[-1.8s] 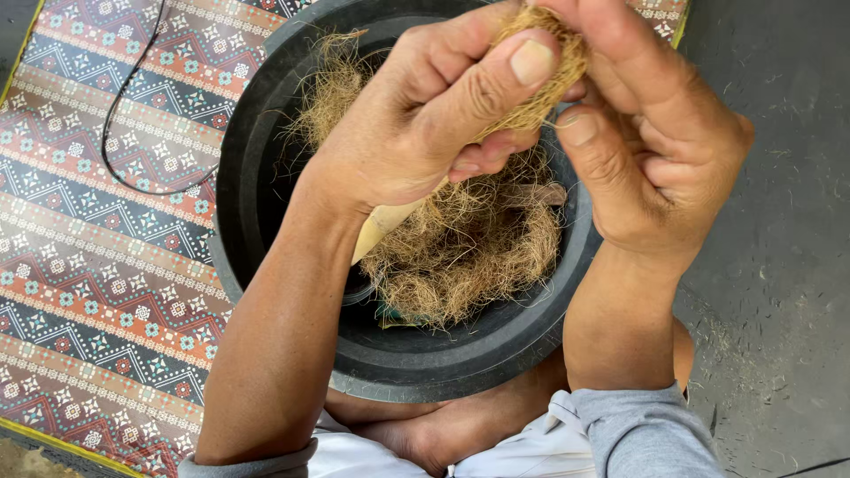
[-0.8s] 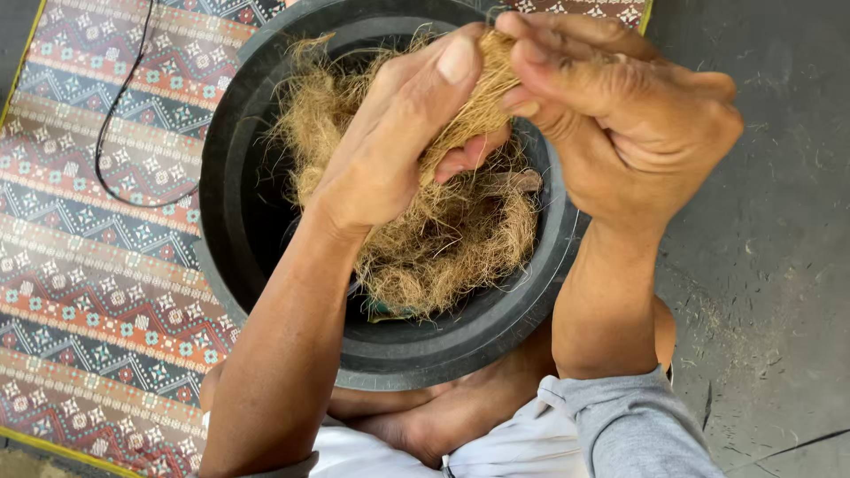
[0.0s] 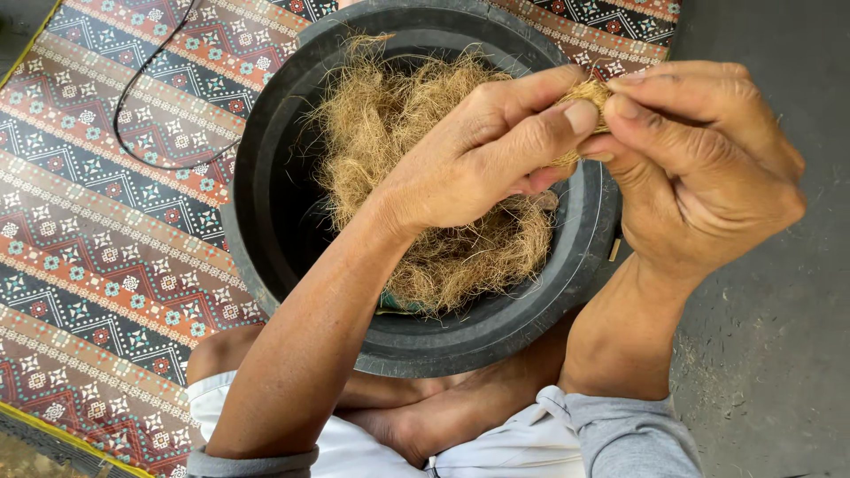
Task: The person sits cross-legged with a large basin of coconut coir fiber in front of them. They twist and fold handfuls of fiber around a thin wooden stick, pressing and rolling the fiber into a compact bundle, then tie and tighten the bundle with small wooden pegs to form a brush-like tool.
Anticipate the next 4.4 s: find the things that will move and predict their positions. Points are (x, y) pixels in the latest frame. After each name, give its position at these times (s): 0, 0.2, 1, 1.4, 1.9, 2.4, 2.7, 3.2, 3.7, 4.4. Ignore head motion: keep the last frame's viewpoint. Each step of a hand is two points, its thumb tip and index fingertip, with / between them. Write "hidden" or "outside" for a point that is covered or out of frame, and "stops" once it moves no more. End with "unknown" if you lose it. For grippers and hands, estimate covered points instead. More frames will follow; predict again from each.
wooden stick with coir fiber head: (578, 113) (581, 123) (587, 159) (539, 180) (558, 203) (526, 201) (495, 188) (500, 187) (526, 198) (526, 161)
left hand: (584, 118)/(585, 154) (578, 130)/(573, 169) (586, 146)/(608, 166) (556, 99)/(589, 165) (586, 156)/(567, 206) (533, 149)/(562, 158) (551, 86)/(588, 86) (586, 80)/(589, 170) (575, 157)/(593, 176) (567, 151)/(569, 174)
right hand: (577, 142)/(617, 108) (572, 156)/(622, 109) (607, 170)/(628, 140) (564, 178)/(584, 156) (577, 182)/(613, 167) (562, 186)/(610, 117) (586, 157)/(602, 116) (579, 139)/(593, 109) (564, 158)/(593, 114) (574, 172)/(590, 113)

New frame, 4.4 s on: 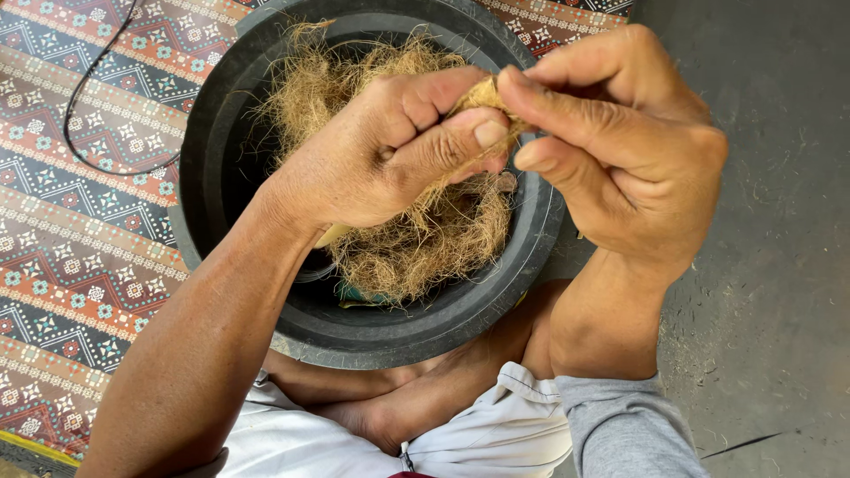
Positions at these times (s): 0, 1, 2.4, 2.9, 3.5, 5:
wooden stick with coir fiber head: (465, 139) (464, 159) (462, 147) (467, 124) (452, 125) (445, 146)
left hand: (501, 126)/(513, 151) (502, 121)/(526, 138) (482, 107)/(491, 70) (481, 107)/(462, 84) (493, 148)/(488, 94) (492, 204)/(496, 177)
right hand: (513, 148)/(524, 84) (507, 115)/(530, 109) (501, 100)/(523, 93) (481, 171)/(516, 94) (502, 118)/(534, 110) (478, 148)/(511, 134)

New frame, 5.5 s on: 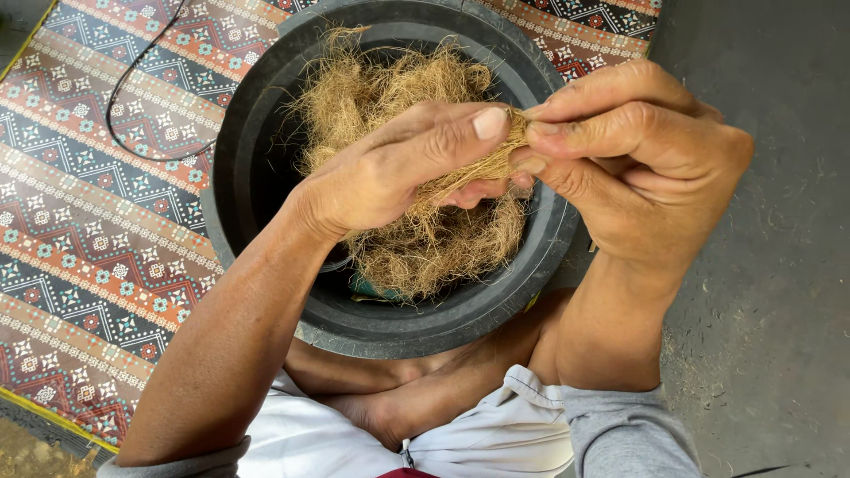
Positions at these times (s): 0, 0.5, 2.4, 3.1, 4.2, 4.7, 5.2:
wooden stick with coir fiber head: (471, 170) (505, 135) hidden hidden hidden hidden (145, 270)
left hand: (498, 114)/(528, 180) (503, 142)/(515, 168) unknown
right hand: (520, 141)/(548, 133) (532, 188)/(595, 57) (462, 181)/(454, 145) (484, 148)/(484, 140) (472, 165)/(476, 139) (476, 159)/(471, 142) (470, 142)/(468, 89)

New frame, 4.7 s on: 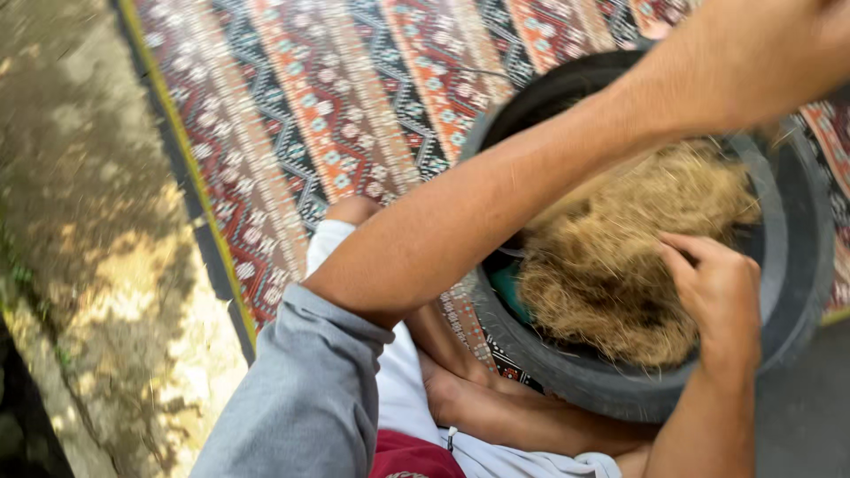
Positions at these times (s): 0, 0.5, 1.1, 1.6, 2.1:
wooden stick with coir fiber head: hidden (349, 111) (253, 189) (157, 269) (151, 291)
right hand: (663, 247)/(670, 230) (664, 228)/(703, 185) (689, 249)/(738, 196) (687, 243)/(728, 204) (534, 167)/(541, 105)

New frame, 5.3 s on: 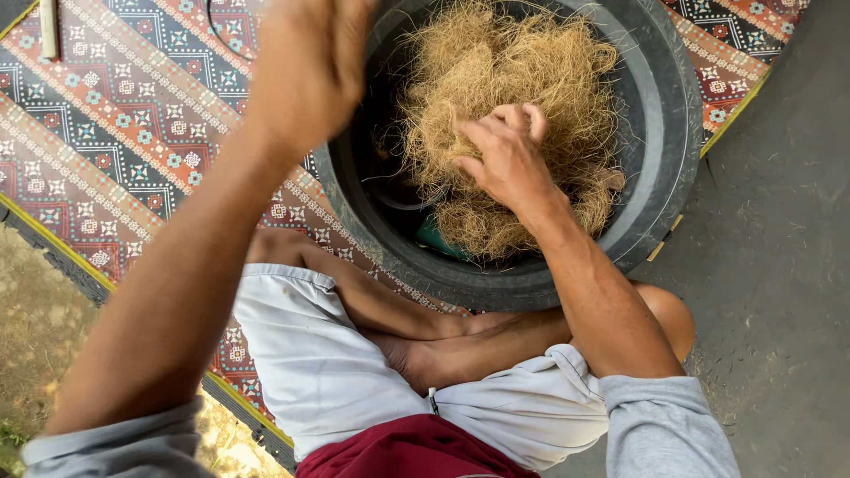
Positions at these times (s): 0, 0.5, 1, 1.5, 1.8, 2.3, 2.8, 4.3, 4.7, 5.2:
wooden stick with coir fiber head: hidden (295, 178) (310, 176) (442, 110) (432, 80) (429, 72) (385, 84) (458, 158) (477, 144) (436, 127)
small tuft of coir fiber: hidden hidden hidden hidden hidden hidden (511, 161) (561, 141) (544, 157) (525, 174)
left hand: (357, 1)/outside (448, 149)/(436, 134) (465, 130)/(442, 138) (469, 123)/(440, 141) (452, 100)/(403, 117) (447, 77)/(440, 100) (409, 82)/(385, 106) (493, 159)/(459, 176) (500, 154)/(482, 177) (469, 126)/(456, 148)
right hand: (445, 163)/(445, 111) (497, 158)/(500, 129) (476, 158)/(487, 138) (462, 157)/(472, 129) (476, 155)/(479, 152) (464, 177)/(473, 179) (535, 173)/(539, 175) (548, 146)/(557, 127) (502, 179)/(506, 141) (549, 172)/(567, 134)

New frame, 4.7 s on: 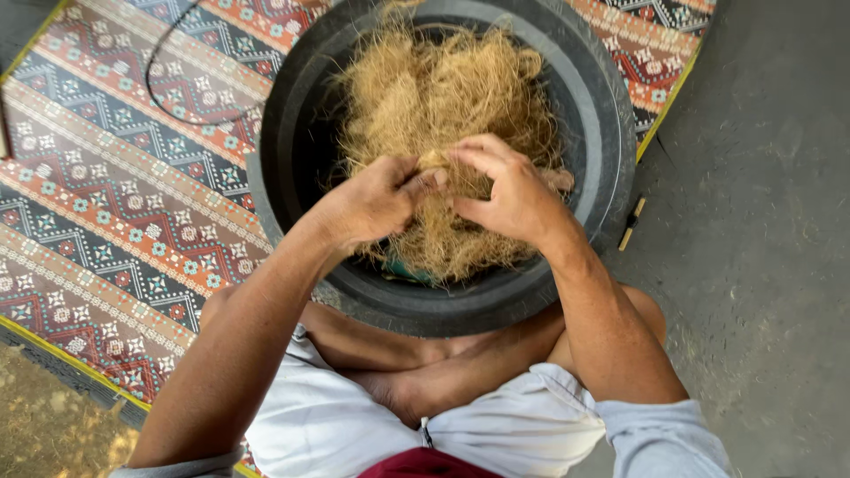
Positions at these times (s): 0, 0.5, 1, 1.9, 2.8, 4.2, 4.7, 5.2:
wooden stick with coir fiber head: (422, 166) (376, 158) (411, 160) (430, 169) (286, 228) (347, 206) (349, 210) (339, 216)
small tuft of coir fiber: (494, 165) (481, 185) (550, 111) hidden (497, 171) hidden hidden hidden
left hand: (446, 172)/(436, 197) (408, 152)/(402, 174) (437, 169)/(420, 167) (456, 182)/(428, 213) (435, 160)/(430, 123) (467, 175)/(478, 97) (480, 198)/(490, 117) (492, 195)/(498, 123)
right hand: (457, 194)/(453, 158) (504, 178)/(514, 138) (548, 118)/(566, 80) (491, 174)/(514, 97) (517, 156)/(520, 150) (488, 178)/(513, 164) (489, 179)/(509, 163) (495, 179)/(513, 162)

